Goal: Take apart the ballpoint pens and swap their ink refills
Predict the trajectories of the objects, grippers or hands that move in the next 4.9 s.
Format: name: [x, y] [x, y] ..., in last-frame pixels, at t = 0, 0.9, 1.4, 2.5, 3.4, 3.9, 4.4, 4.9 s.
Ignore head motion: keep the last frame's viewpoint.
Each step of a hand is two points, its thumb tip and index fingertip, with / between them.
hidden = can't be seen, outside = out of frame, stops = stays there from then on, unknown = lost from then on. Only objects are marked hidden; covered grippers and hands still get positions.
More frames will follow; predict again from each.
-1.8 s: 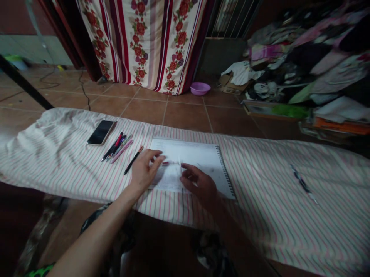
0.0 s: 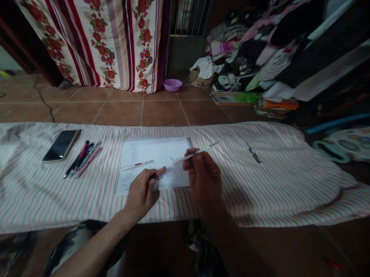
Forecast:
black pen with copper-pink end: [154, 176] [157, 177] [157, 178] [155, 181] [155, 186] [159, 184] [169, 182] [172, 178]
thin white ink refill: [197, 153] [186, 159] [188, 159] [185, 161] [176, 154] [176, 154] [187, 149] [186, 151]
left hand: [154, 180]/[159, 174] [158, 182]/[162, 176] [158, 181]/[162, 176] [159, 181]/[164, 176] [163, 181]/[163, 179] [167, 178]/[167, 178] [178, 176]/[177, 176] [178, 175]/[179, 174]
right hand: [196, 155]/[188, 153] [185, 162]/[179, 161] [186, 162]/[179, 159] [181, 163]/[180, 163] [171, 155]/[171, 155] [173, 153]/[173, 154] [184, 149]/[181, 152] [187, 149]/[181, 154]

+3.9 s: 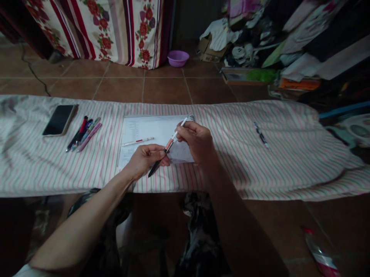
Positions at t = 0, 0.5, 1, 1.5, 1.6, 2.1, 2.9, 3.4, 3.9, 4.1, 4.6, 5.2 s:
black pen with copper-pink end: [161, 158] [171, 156] [174, 152] [174, 153] [175, 153] [175, 157] [174, 153] [183, 139] [180, 131] [178, 130] [179, 132] [172, 141]
thin white ink refill: [179, 129] [192, 124] [190, 125] [189, 122] [190, 121] [190, 124] [194, 118] [210, 113] [205, 113] [200, 112] [200, 111] [200, 119]
left hand: [169, 152]/[169, 153] [181, 151]/[180, 151] [181, 150]/[182, 150] [181, 150]/[180, 149] [182, 151]/[180, 150] [182, 152]/[180, 153] [179, 150]/[180, 146] [159, 149]/[161, 150] [164, 163]/[170, 161] [164, 163]/[170, 161] [163, 162]/[170, 161] [163, 152]/[164, 143]
right hand: [176, 127]/[177, 129] [188, 124]/[185, 128] [193, 123]/[185, 129] [190, 123]/[183, 130] [190, 123]/[183, 129] [189, 124]/[184, 131] [192, 120]/[188, 127] [208, 115]/[200, 120] [203, 113]/[196, 117] [199, 113]/[191, 117] [197, 113]/[191, 117] [202, 115]/[196, 119]

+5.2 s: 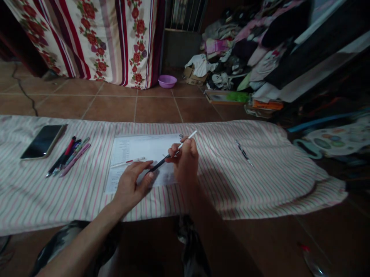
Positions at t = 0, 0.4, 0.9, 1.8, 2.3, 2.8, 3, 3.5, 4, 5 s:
black pen with copper-pink end: [161, 162] [155, 167] [143, 158] [160, 166] [185, 152] [191, 150] [180, 153] [169, 157] [204, 157] [211, 164]
thin white ink refill: [186, 141] [176, 144] [176, 154] [171, 160] stops
left hand: [152, 175]/[154, 164] [154, 175]/[155, 179] [143, 165]/[148, 166] [160, 174]/[162, 173] unknown
right hand: [187, 138]/[182, 141] [178, 139]/[172, 143] [177, 148]/[176, 148] [163, 159]/[162, 168] [192, 144]/[184, 151] [200, 144]/[187, 149] [193, 146]/[180, 151] [179, 149]/[179, 148] [214, 144]/[200, 145] [213, 158]/[207, 158]

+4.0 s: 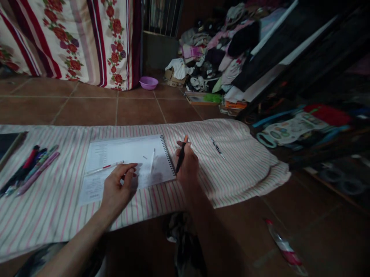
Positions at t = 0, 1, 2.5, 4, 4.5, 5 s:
black pen with copper-pink end: [182, 155] [188, 160] [212, 151] [198, 150] [190, 142] [139, 154]
left hand: [133, 170]/[137, 166] [149, 198]/[156, 194] [153, 192]/[158, 191] [134, 219]/[131, 232] unknown
right hand: [189, 142]/[177, 143] [189, 155]/[184, 155] [210, 151]/[209, 148] [200, 153]/[202, 149] [189, 145]/[189, 144] [135, 166]/[134, 157]

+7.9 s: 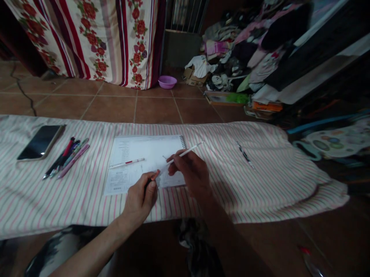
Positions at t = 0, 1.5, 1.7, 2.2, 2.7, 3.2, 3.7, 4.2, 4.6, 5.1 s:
thin white ink refill: [182, 155] [172, 161] [173, 161] [170, 159] [168, 155] [170, 156] [166, 159] [165, 157] [165, 157] [167, 155]
left hand: [154, 183]/[157, 177] [156, 183]/[159, 178] [156, 184]/[160, 179] [157, 178]/[162, 178] [160, 176]/[160, 180] [162, 178]/[162, 182] [162, 174]/[164, 182] [161, 174]/[163, 180] [161, 176]/[163, 174] [159, 175]/[164, 174]
right hand: [175, 157]/[173, 160] [165, 165]/[166, 165] [172, 159]/[168, 166] [169, 157]/[170, 162] [164, 153]/[166, 159] [165, 156]/[168, 163] [161, 159]/[163, 166] [160, 158]/[162, 166] [160, 158]/[162, 166] [161, 155]/[164, 163]

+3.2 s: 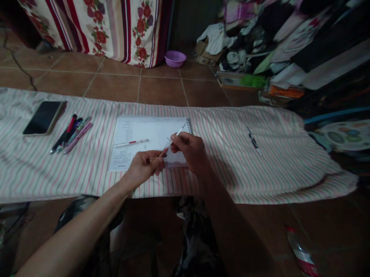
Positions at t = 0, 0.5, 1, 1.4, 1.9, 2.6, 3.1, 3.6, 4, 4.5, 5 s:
black pen with copper-pink end: [155, 161] [156, 159] [155, 159] [154, 158] [155, 165] [157, 173] [157, 168] [159, 165] [160, 165] [160, 165] [167, 160]
thin white ink refill: [176, 136] [172, 139] [171, 137] [171, 137] [173, 135] [172, 138] [174, 132] [175, 128] [177, 124] [178, 127] [192, 126]
left hand: [167, 158]/[167, 162] [167, 153]/[169, 162] [166, 154]/[167, 160] [166, 156]/[167, 154] [163, 155]/[169, 154] [169, 160]/[170, 162] [171, 155]/[171, 151] [171, 150]/[169, 151] [172, 148]/[170, 149] [172, 151]/[166, 147] [171, 153]/[177, 157]
right hand: [170, 136]/[173, 144] [166, 139]/[168, 146] [166, 138]/[167, 146] [165, 138]/[167, 146] [167, 135]/[169, 144] [168, 138]/[172, 148] [170, 132]/[170, 138] [171, 130]/[171, 142] [172, 130]/[171, 141] [173, 132]/[170, 145] [190, 127]/[183, 137]

